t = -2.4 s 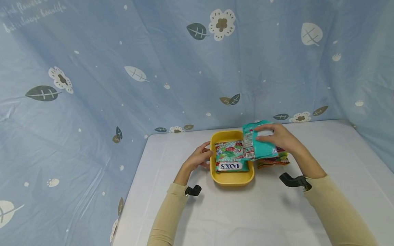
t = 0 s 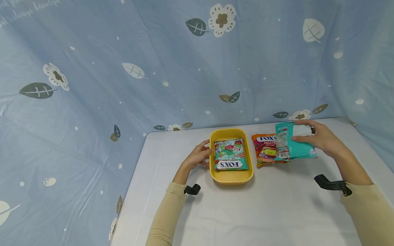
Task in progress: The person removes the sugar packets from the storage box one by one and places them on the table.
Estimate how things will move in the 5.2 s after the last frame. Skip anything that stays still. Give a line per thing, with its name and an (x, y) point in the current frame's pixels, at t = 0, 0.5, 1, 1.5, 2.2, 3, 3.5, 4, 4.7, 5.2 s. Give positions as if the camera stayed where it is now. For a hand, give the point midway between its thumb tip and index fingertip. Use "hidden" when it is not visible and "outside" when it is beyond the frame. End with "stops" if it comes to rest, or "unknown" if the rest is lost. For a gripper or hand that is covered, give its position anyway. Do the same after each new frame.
teal candy packet with barcode and white label: (295, 141) (303, 142) (307, 142) (310, 143) (306, 146) (303, 149) (304, 151) stops
right hand: (295, 129) (305, 130) (310, 130) (313, 130) (307, 133) (303, 136) (306, 140) (306, 141) (308, 143) (309, 144)

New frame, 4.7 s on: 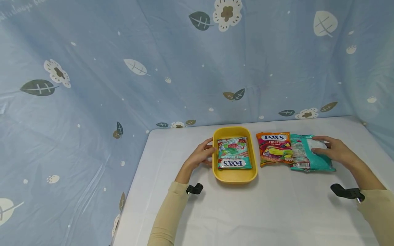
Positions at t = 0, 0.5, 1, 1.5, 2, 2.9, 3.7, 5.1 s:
right hand: (315, 143) (316, 143) (316, 145) (317, 146) (317, 147) (316, 144) (306, 141) (283, 138)

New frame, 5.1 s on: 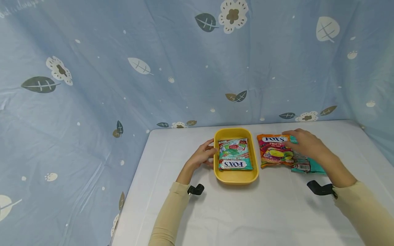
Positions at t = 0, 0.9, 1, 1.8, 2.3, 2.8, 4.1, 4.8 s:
right hand: (284, 140) (267, 141) (266, 142) (250, 143) (242, 145) (238, 149) (234, 153) (235, 150)

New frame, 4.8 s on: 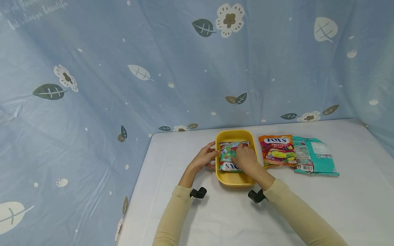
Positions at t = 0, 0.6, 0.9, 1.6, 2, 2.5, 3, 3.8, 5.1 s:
teal Fox's Mint Blossom candy packet: (236, 156) (236, 156) (236, 157) (236, 157) (236, 157) (236, 156) (236, 156) (238, 154) (246, 148)
right hand: (236, 152) (234, 154) (234, 154) (234, 153) (233, 154) (233, 154) (233, 154) (234, 152) (245, 143)

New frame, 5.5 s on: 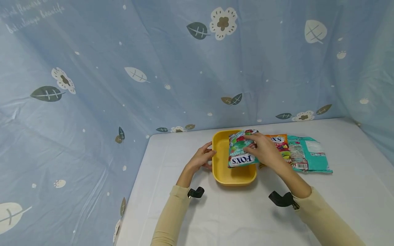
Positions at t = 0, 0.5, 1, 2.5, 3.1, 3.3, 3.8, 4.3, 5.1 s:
teal Fox's Mint Blossom candy packet: (244, 148) (252, 148) (259, 152) (275, 169) (277, 176) (277, 178) (277, 180) (277, 184) (277, 186)
right hand: (243, 143) (252, 143) (261, 148) (280, 167) (281, 173) (281, 174) (281, 177) (280, 180) (281, 183)

